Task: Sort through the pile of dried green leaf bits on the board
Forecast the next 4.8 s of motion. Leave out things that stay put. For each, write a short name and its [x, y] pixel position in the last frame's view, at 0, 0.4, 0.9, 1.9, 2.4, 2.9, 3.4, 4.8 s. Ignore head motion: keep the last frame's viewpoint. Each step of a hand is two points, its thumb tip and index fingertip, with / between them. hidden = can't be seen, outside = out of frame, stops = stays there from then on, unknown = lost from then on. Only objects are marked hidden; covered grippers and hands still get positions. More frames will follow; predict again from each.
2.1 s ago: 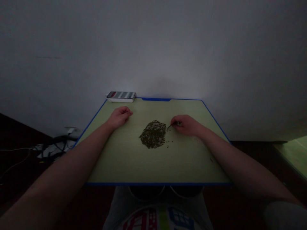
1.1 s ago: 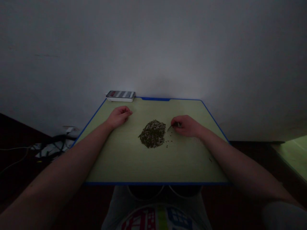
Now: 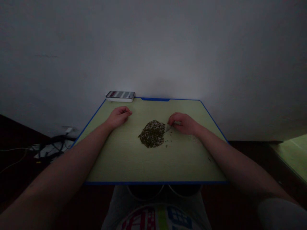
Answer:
clear plastic protractor: [170, 127] [171, 126] [171, 126] [172, 123] [173, 130] [174, 132] [176, 136] [169, 147]
small bunch of dried leaf bits: hidden hidden hidden hidden [169, 140] [169, 140] [168, 140] [164, 150]
right hand: [175, 125]/[171, 127] [177, 125]/[172, 127] [175, 126]/[171, 128] [176, 122]/[171, 121] [178, 129]/[172, 127] [175, 129]/[169, 128] [175, 132]/[169, 131] [173, 143]/[167, 143]

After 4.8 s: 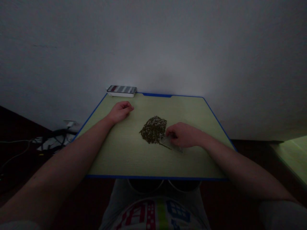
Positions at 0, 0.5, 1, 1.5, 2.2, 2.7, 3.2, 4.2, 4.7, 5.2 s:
clear plastic protractor: [170, 143] [166, 150] [159, 161] [153, 165] [150, 167] [147, 170] [147, 169] [151, 169] [178, 120] [177, 128]
small bunch of dried leaf bits: [165, 146] [162, 153] [155, 164] [150, 171] [147, 174] hidden hidden hidden hidden hidden
right hand: [174, 140]/[168, 140] [169, 146]/[166, 145] [162, 156]/[159, 155] [156, 161]/[154, 159] [154, 164]/[148, 164] [151, 168]/[147, 167] [149, 166]/[140, 164] [153, 167]/[144, 163] [182, 119]/[177, 118] [175, 125]/[170, 124]

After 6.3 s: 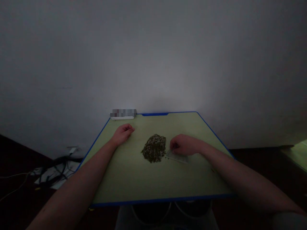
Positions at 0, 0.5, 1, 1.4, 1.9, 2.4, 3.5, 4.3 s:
clear plastic protractor: [176, 156] [174, 156] [172, 157] [171, 159] [168, 159] [167, 162] [171, 173] [191, 148]
small bunch of dried leaf bits: [167, 157] [165, 159] [163, 161] [164, 162] [162, 163] [161, 167] [160, 180] [160, 180]
right hand: [176, 151]/[173, 151] [172, 154]/[170, 154] [170, 154]/[166, 155] [171, 155]/[168, 156] [169, 155]/[166, 156] [167, 159]/[163, 159] [173, 166]/[170, 165] [187, 146]/[187, 145]

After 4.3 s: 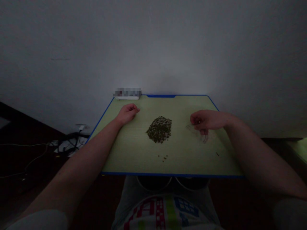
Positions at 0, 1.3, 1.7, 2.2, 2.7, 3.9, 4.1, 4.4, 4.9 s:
clear plastic protractor: [198, 132] [155, 166] [181, 129] [181, 125] [176, 127] stops
right hand: [194, 129]/[193, 128] [158, 165]/[153, 166] [176, 124]/[171, 120] [183, 124]/[181, 126] [180, 125]/[177, 128] stops

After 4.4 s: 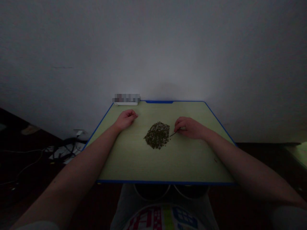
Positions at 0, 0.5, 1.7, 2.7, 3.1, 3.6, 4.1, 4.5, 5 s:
clear plastic protractor: [175, 133] [174, 134] [174, 134] [186, 134] [191, 132] [196, 137] [177, 136] [174, 136] [173, 136]
right hand: [179, 131]/[175, 134] [179, 132]/[175, 135] [177, 133]/[172, 136] [189, 131]/[186, 137] [192, 130]/[188, 135] [198, 133]/[195, 139] [179, 135]/[176, 138] [176, 134]/[172, 138] [176, 134]/[173, 138]

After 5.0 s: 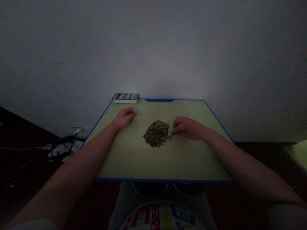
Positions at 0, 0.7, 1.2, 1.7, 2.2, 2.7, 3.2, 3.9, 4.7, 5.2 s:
clear plastic protractor: [172, 135] [176, 131] [179, 138] [176, 143] [171, 155] [163, 167] [156, 172] [157, 162] [148, 168] [143, 172]
small bunch of dried leaf bits: [169, 140] [170, 141] [171, 142] [169, 146] [166, 158] [157, 174] [148, 178] hidden hidden hidden
right hand: [175, 132]/[172, 136] [181, 130]/[174, 131] [179, 136]/[174, 136] [175, 139]/[172, 141] [173, 151]/[168, 147] [164, 166]/[160, 159] [161, 172]/[154, 168] [163, 167]/[156, 161] [130, 168]/[120, 173] [151, 167]/[141, 164]

